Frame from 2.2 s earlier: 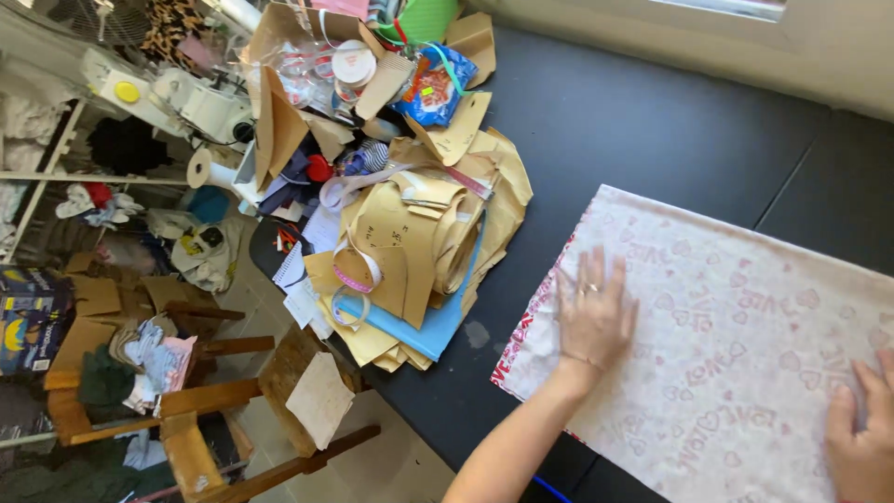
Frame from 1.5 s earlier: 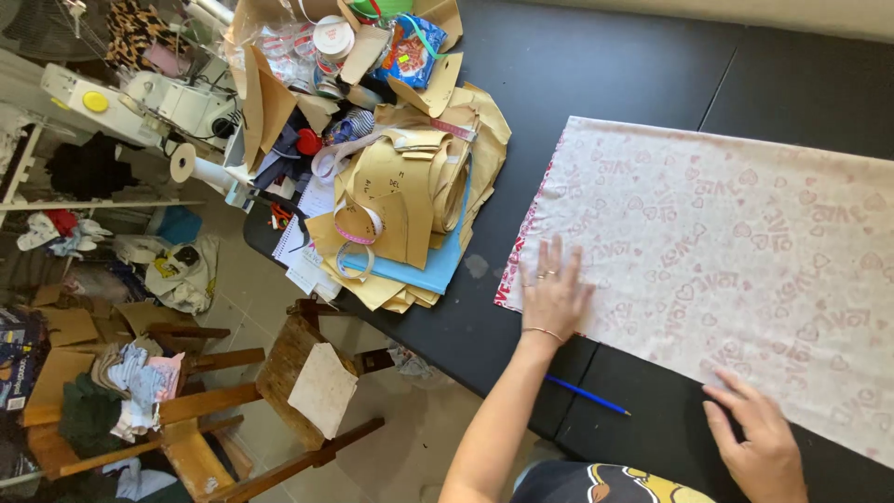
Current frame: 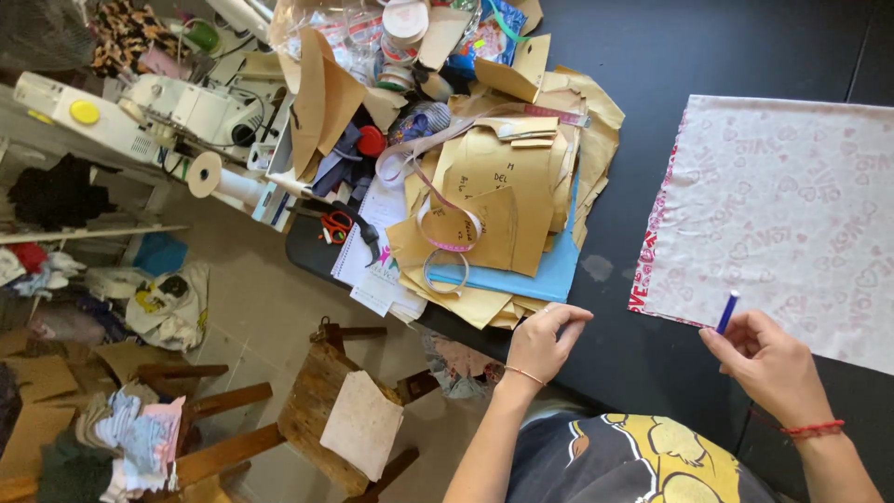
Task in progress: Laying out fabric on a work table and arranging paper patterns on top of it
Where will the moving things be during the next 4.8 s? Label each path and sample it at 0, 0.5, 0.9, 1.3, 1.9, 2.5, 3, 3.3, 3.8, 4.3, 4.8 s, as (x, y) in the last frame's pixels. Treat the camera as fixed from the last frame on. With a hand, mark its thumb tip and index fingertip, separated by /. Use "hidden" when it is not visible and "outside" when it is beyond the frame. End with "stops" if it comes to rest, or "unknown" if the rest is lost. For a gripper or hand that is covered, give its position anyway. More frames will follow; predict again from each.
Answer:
blue pen: (728, 313) (705, 307) (688, 318) (696, 327) (691, 330) (693, 338) (702, 341) (782, 344) outside outside (745, 330)
left hand: (581, 320)/(587, 315) (566, 313)/(573, 309) (559, 321)/(566, 317) (561, 322)/(569, 318) (569, 321)/(576, 318) (576, 323)/(587, 320) (585, 326)/(598, 322) (606, 320)/(616, 307) (651, 295)/(645, 271) (620, 325)/(621, 308) (587, 285)/(546, 252)
right hand: (704, 336)/(721, 347) (680, 325)/(689, 333) (662, 327)/(672, 322) (660, 323)/(677, 325) (653, 320)/(661, 320) (653, 325)/(654, 322) (663, 326)/(663, 323) (749, 334)/(741, 350) outside (840, 345)/(867, 355) (713, 309)/(698, 334)

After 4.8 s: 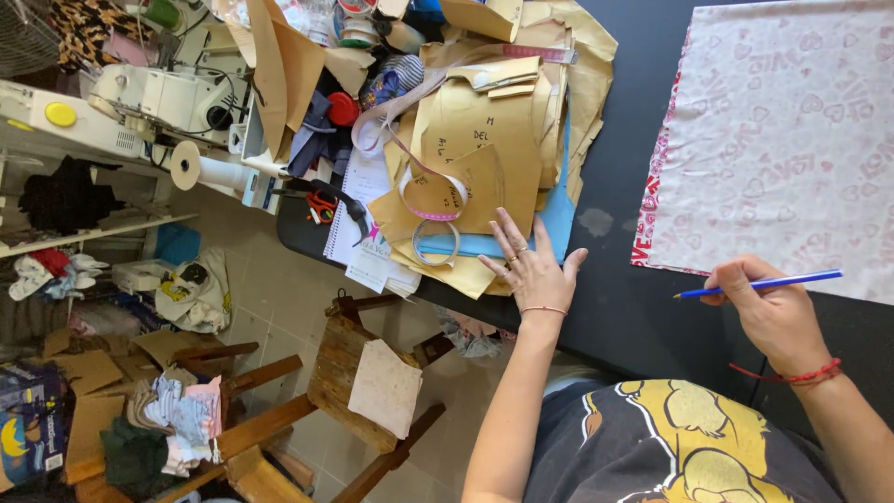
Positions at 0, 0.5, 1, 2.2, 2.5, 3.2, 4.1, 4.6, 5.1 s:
blue pen: (760, 285) (616, 193) (514, 197) (570, 164) (554, 134) (541, 124) (712, 146) (834, 218) outside
taped brown paper sleeve pattern: hidden hidden hidden hidden hidden hidden (675, 71) (771, 154) (858, 201)
stack of folded paper patterns: (482, 151) (456, 134) (462, 120) (469, 118) (469, 119) (458, 111) (470, 118) (480, 140) (480, 140)
left hand: (584, 248)/(537, 216) (473, 218)/(439, 187) (506, 205)/(450, 172) (469, 120)/(448, 82) (477, 125)/(454, 88) (502, 135)/(469, 79) (516, 160)/(475, 99) (590, 249)/(522, 244) (783, 218)/(814, 220)
right hand: (723, 264)/(707, 292) (592, 197)/(579, 186) (499, 201)/(490, 169) (547, 170)/(540, 150) (531, 145)/(527, 140) (525, 137)/(518, 138) (664, 144)/(664, 143) (780, 196)/(768, 233) unknown

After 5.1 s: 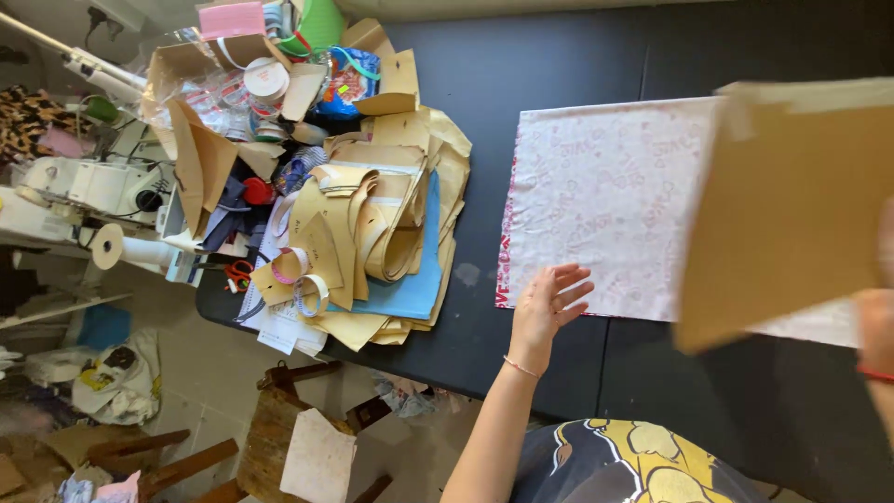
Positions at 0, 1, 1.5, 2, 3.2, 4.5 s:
blue pen: (661, 267) (811, 268) outside outside hidden outside
taped brown paper sleeve pattern: (600, 253) (737, 326) (672, 270) (672, 276) (718, 194) (679, 226)
left hand: (546, 269)/(574, 269) (595, 236)/(603, 233) (537, 251)/(526, 232) (541, 287)/(519, 251) (561, 170)/(541, 171) (543, 174)/(529, 163)

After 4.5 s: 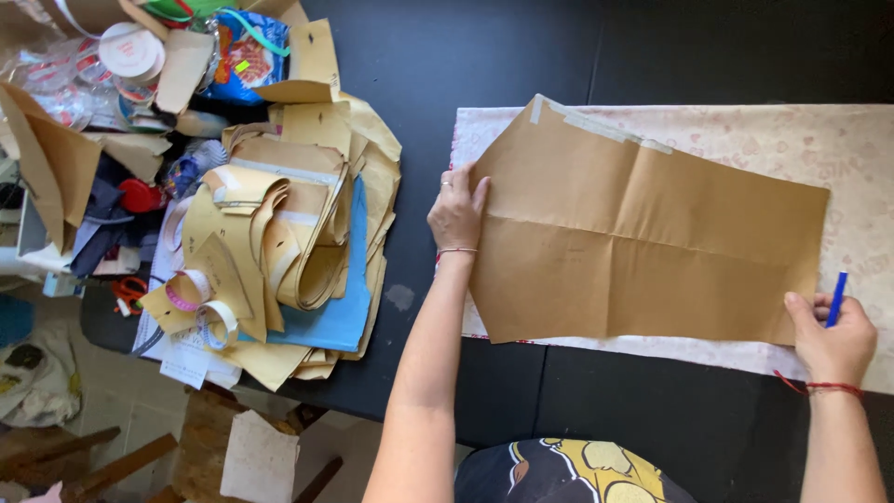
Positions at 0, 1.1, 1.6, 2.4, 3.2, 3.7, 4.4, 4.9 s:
blue pen: (837, 299) hidden hidden (860, 239) (862, 255) (715, 229) (442, 180) (356, 213)
taped brown paper sleeve pattern: (629, 238) (792, 223) (711, 259) (669, 215) (665, 226) (593, 417) (159, 229) (58, 257)
left hand: (486, 178)/(471, 165) (610, 378)/(604, 273) (493, 225)/(492, 213) (484, 193)/(469, 162) (478, 204)/(441, 163) (461, 370)/(448, 317) (142, 352)/(137, 342) (316, 308)/(303, 291)

